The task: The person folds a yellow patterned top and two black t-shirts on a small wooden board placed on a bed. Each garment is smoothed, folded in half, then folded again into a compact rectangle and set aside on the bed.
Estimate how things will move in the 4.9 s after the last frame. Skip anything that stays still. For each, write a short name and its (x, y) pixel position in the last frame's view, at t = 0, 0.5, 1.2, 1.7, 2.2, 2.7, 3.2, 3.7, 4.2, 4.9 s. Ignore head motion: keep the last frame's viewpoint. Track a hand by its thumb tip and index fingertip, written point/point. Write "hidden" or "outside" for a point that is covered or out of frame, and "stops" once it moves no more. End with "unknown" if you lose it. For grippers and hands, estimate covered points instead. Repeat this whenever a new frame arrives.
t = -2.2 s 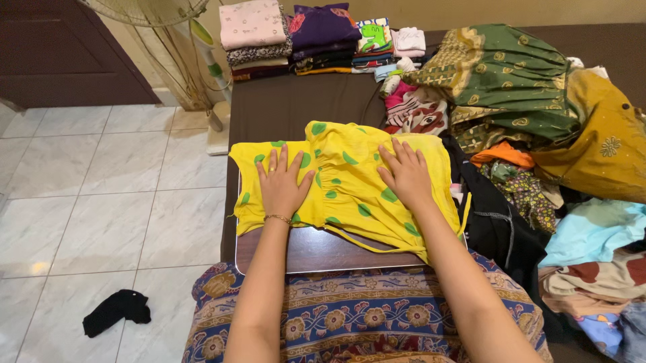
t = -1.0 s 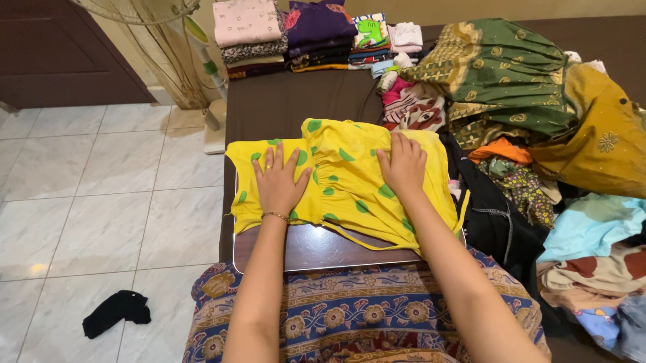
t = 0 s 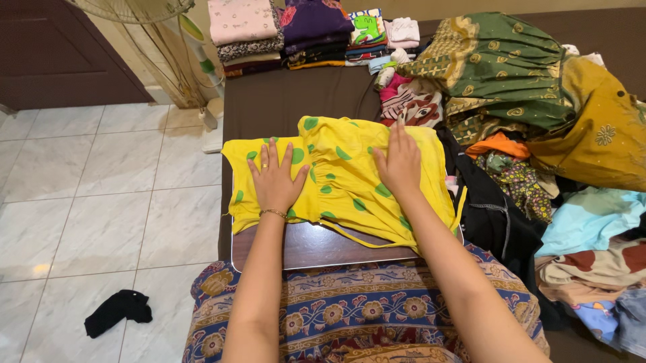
yellow top with green dots: (338, 180) (337, 200) (332, 203) (344, 195) (338, 194) (336, 193) (335, 188) (335, 192) (338, 189) (340, 190)
left hand: (307, 166)/(289, 144) (301, 197)/(285, 171) (291, 170)/(274, 146) (304, 170)/(281, 143) (251, 146)/(246, 148) (305, 172)/(295, 148) (303, 176)/(283, 153) (300, 183)/(284, 161) (335, 231)/(328, 225) (332, 230)/(331, 229)
right hand: (375, 149)/(394, 125) (401, 189)/(408, 184) (373, 148)/(390, 152) (445, 76)/(454, 77) (408, 116)/(416, 110) (380, 169)/(390, 146) (412, 160)/(429, 156) (419, 164)/(439, 159) (452, 153)/(467, 153) (439, 193)/(439, 184)

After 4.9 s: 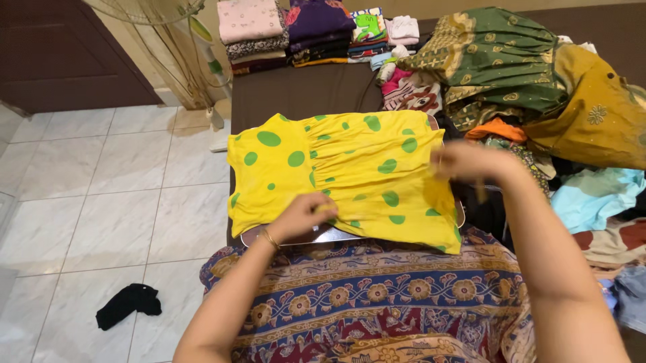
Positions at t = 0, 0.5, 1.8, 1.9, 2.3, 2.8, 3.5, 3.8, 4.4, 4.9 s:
left hand: (333, 214)/(332, 214) (324, 201)/(300, 180) (317, 162)/(302, 137) (318, 157)/(304, 134) (309, 150)/(305, 134) (288, 177)/(284, 172) (298, 197)/(290, 189) (310, 199)/(304, 198) (283, 218)/(273, 201) (247, 215)/(258, 203)
right hand: (436, 177)/(436, 169) (427, 202)/(451, 205) (378, 155)/(385, 129) (378, 147)/(387, 124) (372, 137)/(374, 113) (379, 144)/(372, 135) (323, 179)/(312, 170) (322, 191)/(310, 184) (413, 178)/(418, 156) (375, 224)/(370, 203)

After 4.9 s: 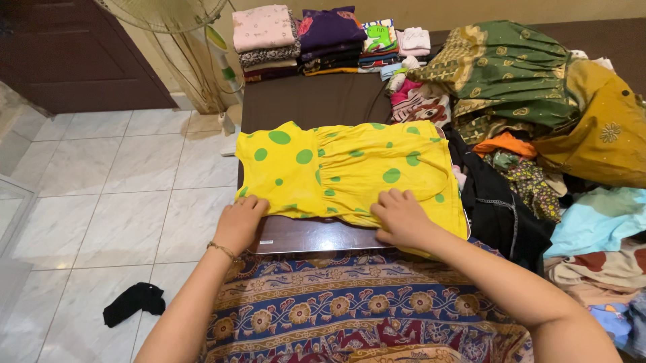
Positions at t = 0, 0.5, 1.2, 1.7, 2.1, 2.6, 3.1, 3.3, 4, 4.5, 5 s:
yellow top with green dots: (348, 173) (347, 175) (337, 158) (351, 162) (341, 164) (343, 169) (343, 163) stops
left hand: (253, 219)/(264, 208) (229, 221)/(236, 218) (232, 168)/(238, 167) (245, 197)/(247, 188) (245, 192)/(235, 185) (333, 199)/(324, 171) (317, 164)/(316, 156) (303, 154)/(305, 147) (316, 175)/(319, 165) (319, 171)/(320, 166) (313, 161)/(302, 146)
right hand: (379, 233)/(375, 212) (467, 215)/(450, 213) (429, 156)/(435, 157) (464, 164)/(467, 179) (439, 172)/(457, 162) (401, 173)/(408, 149) (414, 147)/(418, 137) (417, 124)/(418, 117) (368, 160)/(362, 143) (455, 132)/(466, 134) (380, 149)/(385, 131)

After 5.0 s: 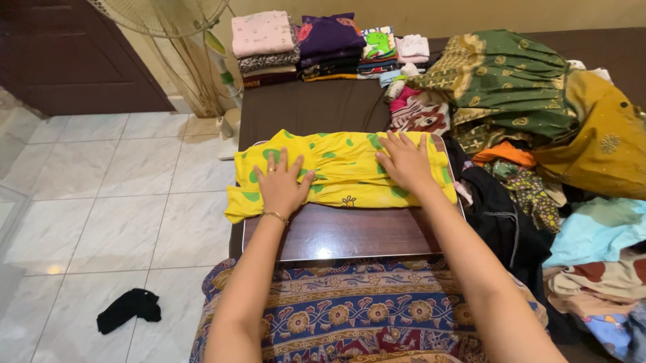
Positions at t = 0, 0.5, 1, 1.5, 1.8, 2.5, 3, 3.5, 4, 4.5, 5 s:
yellow top with green dots: (341, 171) (346, 187) (352, 189) (353, 186) (351, 187) (357, 183) (358, 188) (358, 188) (353, 196) (349, 199) (346, 209)
left hand: (312, 173)/(301, 157) (313, 201)/(300, 177) (302, 154)/(301, 141) (299, 158)/(297, 155) (299, 160)/(301, 155) (299, 152)/(294, 158) (307, 175)/(296, 173) (259, 170)/(262, 163) (256, 188)/(260, 169) (308, 198)/(316, 183) (297, 206)/(305, 196)
right hand: (380, 159)/(384, 141) (403, 205)/(416, 177) (321, 154)/(312, 136) (363, 131)/(365, 133) (385, 121)/(388, 119) (432, 126)/(432, 119) (452, 186)/(445, 177) (411, 172)/(426, 161) (383, 227)/(387, 205) (377, 200)/(386, 170) (444, 208)/(424, 199)

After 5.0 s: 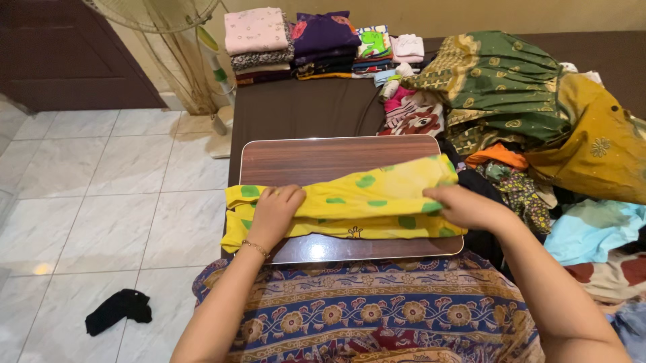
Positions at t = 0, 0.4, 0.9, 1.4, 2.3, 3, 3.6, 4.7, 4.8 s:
yellow top with green dots: (343, 207) (351, 208) (346, 209) (349, 209) (335, 181) (335, 184) stops
left hand: (294, 203)/(302, 193) (298, 208)/(296, 199) (288, 195)/(286, 200) (351, 205)/(343, 182) (329, 177)/(323, 156) (321, 173)/(323, 154) (316, 180)/(316, 158) (302, 170)/(298, 171) (301, 170)/(296, 174)
right hand: (442, 208)/(421, 198) (451, 190)/(442, 188) (453, 182)/(460, 189) (361, 204)/(368, 179) (405, 188)/(409, 162) (415, 193)/(421, 173) (409, 203)/(424, 187) (435, 155)/(442, 157) (436, 152)/(443, 152)

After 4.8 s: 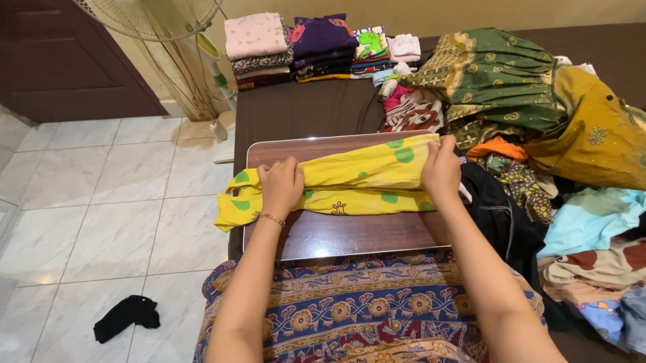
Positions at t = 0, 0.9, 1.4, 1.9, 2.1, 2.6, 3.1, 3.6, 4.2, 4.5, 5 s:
yellow top with green dots: (333, 184) (353, 185) (353, 183) (378, 177) (388, 178) (393, 176) (398, 177) (344, 183) (348, 178) (346, 160) (343, 160)
left hand: (300, 168)/(295, 172) (288, 177)/(274, 161) (255, 180)/(245, 182) (332, 155)/(335, 159) (321, 172)/(327, 156) (354, 180)/(351, 157) (359, 183)/(357, 161) (313, 216)/(317, 207) (326, 217)/(343, 187) (335, 187)/(333, 175) (338, 176)/(332, 173)
right hand: (431, 146)/(438, 145) (386, 172)/(402, 149) (299, 177)/(297, 161) (351, 162)/(315, 160) (360, 163)/(327, 151) (406, 150)/(388, 139) (358, 169)/(366, 150) (342, 189)/(333, 170) (376, 206)/(361, 191) (373, 184)/(366, 178) (358, 185)/(361, 165)

